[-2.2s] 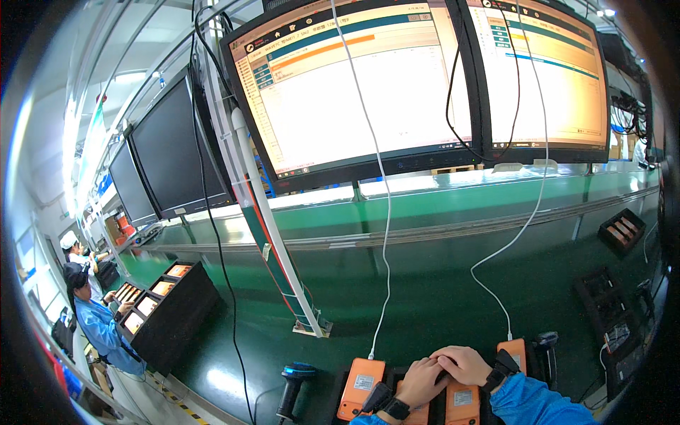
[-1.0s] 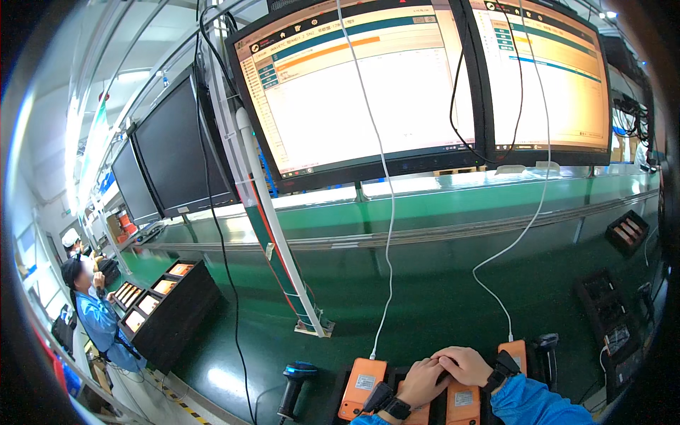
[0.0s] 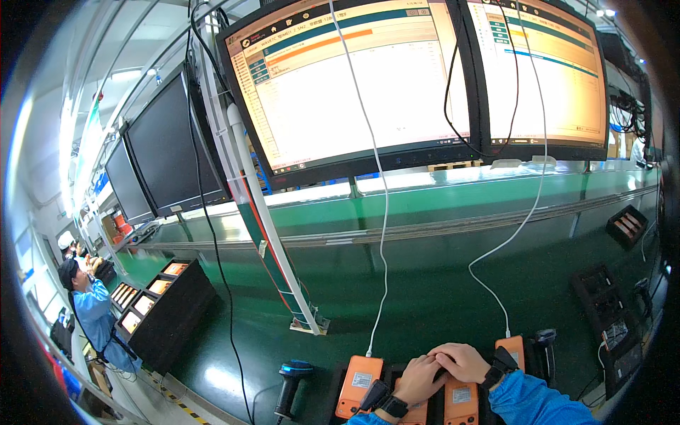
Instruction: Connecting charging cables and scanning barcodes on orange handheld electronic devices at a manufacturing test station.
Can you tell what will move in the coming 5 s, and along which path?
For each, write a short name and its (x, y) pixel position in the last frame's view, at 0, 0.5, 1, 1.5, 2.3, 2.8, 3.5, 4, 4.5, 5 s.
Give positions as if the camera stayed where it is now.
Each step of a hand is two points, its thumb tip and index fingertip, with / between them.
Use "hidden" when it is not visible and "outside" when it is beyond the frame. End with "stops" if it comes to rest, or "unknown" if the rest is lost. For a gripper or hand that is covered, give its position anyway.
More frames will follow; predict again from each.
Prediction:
left hand: (446, 376)/(442, 364) (445, 377)/(442, 363) (445, 378)/(443, 363) (446, 377)/(443, 364) (446, 377)/(442, 363) (446, 376)/(442, 364) (445, 377)/(442, 363) (447, 377)/(443, 363) (396, 353)/(387, 338) (372, 369)/(351, 355)

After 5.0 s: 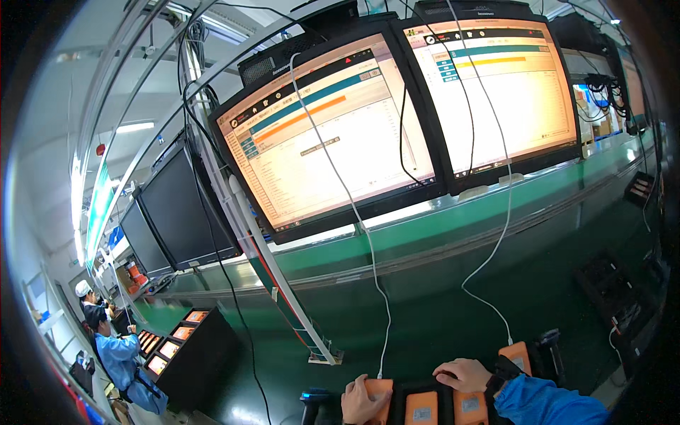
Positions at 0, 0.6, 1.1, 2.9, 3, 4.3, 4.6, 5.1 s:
white charging cable: (369, 238) (369, 238) (369, 238) (395, 230) (380, 233) (347, 244) stops
black and blue barcode scanner: (312, 407) (312, 407) (312, 407) (312, 407) (312, 407) (339, 397) (367, 398) hidden
left hand: (388, 390)/(367, 380) (387, 391)/(367, 378) (387, 390)/(367, 378) (382, 404)/(371, 391) (383, 405)/(373, 391) (335, 423)/outside (348, 422)/outside (361, 420)/outside
right hand: (437, 378)/(436, 376) (437, 382)/(436, 376) (437, 384)/(435, 376) (432, 382)/(437, 382) (432, 384)/(438, 383) (425, 392)/(437, 391) stops

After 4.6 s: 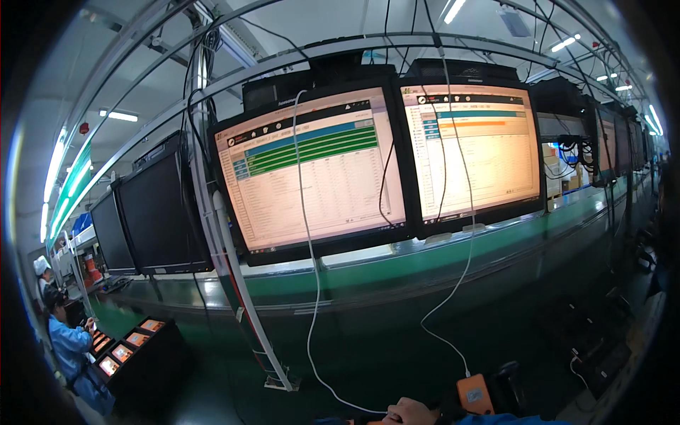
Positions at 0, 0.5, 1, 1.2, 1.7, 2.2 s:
white charging cable: (317, 274) (313, 276) (305, 284) (308, 285) (308, 291) (275, 309)
black and blue barcode scanner: (329, 422) hidden hidden hidden outside outside

